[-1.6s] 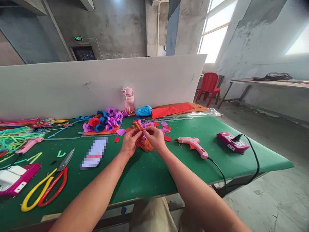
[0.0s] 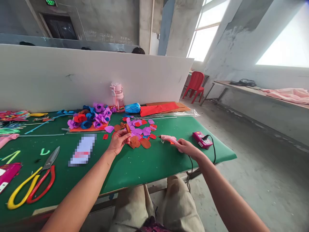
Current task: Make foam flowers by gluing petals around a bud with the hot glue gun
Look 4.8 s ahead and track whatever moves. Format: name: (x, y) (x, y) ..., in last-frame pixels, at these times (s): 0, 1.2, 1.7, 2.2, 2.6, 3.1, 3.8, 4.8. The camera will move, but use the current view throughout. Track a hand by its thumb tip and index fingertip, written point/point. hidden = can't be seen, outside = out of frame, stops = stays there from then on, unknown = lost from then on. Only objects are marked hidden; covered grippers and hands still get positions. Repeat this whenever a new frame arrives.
pink hot glue gun: (172, 140) (147, 134) (145, 134) (145, 135) (152, 134) (170, 138) (169, 140) (169, 140)
left hand: (131, 135)/(130, 134) (135, 137)/(133, 137) (134, 137)/(133, 137) (134, 137)/(133, 137) (134, 137)/(133, 136) (134, 137)/(134, 138) stops
right hand: (172, 144)/(175, 147) (148, 142)/(152, 146) (146, 142)/(146, 142) (146, 144)/(147, 144) (150, 141)/(151, 142) (166, 139)/(168, 143) (142, 134)/(137, 134) (137, 141)/(132, 135)

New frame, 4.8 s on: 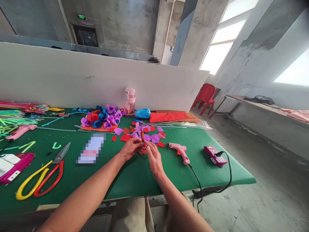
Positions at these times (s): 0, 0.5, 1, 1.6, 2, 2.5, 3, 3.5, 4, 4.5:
rolled brown foam bud: (142, 137) (142, 137) (140, 135) (136, 131) (139, 133) (141, 134) (140, 134) (136, 132) (132, 125) (131, 130)
left hand: (145, 143)/(143, 144) (145, 143)/(143, 144) (143, 140)/(140, 140) (139, 135)/(136, 137) (141, 137)/(138, 139) (143, 139)/(140, 141) (143, 139)/(139, 141) (140, 137)/(137, 138) (134, 132)/(131, 133) (138, 135)/(136, 134)
right hand: (148, 147)/(143, 140) (145, 148)/(142, 140) (152, 149)/(152, 141) (154, 144)/(154, 152) (142, 138)/(144, 135) (139, 138)/(141, 138) (149, 140)/(150, 145) (150, 140)/(151, 145) (159, 141)/(158, 143) (156, 151)/(155, 153)

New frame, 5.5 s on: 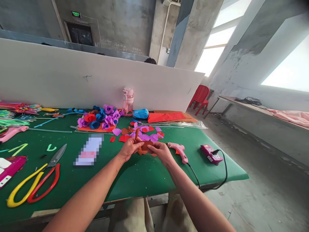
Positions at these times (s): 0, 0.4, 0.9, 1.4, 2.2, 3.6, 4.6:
rolled brown foam bud: (137, 135) (136, 134) (140, 136) (140, 136) (141, 136) (131, 132) (146, 142)
brown foam petal: (146, 146) (144, 143) (145, 145) (146, 146) (146, 146) (150, 146) (148, 160)
right hand: (147, 146)/(146, 147) (149, 142)/(150, 144) (145, 143)/(146, 144) (146, 143)/(147, 145) (147, 143)/(148, 145) (150, 144)/(151, 146) (182, 149)/(185, 151)

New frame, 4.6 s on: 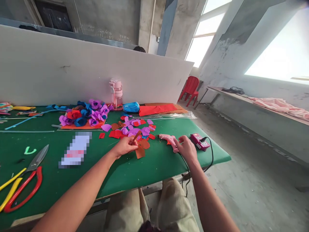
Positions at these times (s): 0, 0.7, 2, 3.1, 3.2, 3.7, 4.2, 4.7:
pink hot glue gun: (170, 140) (170, 145) (146, 151) (149, 150) stops
right hand: (173, 140)/(175, 142) (172, 149)/(171, 150) (151, 155)/(153, 159) (153, 153)/(156, 157) stops

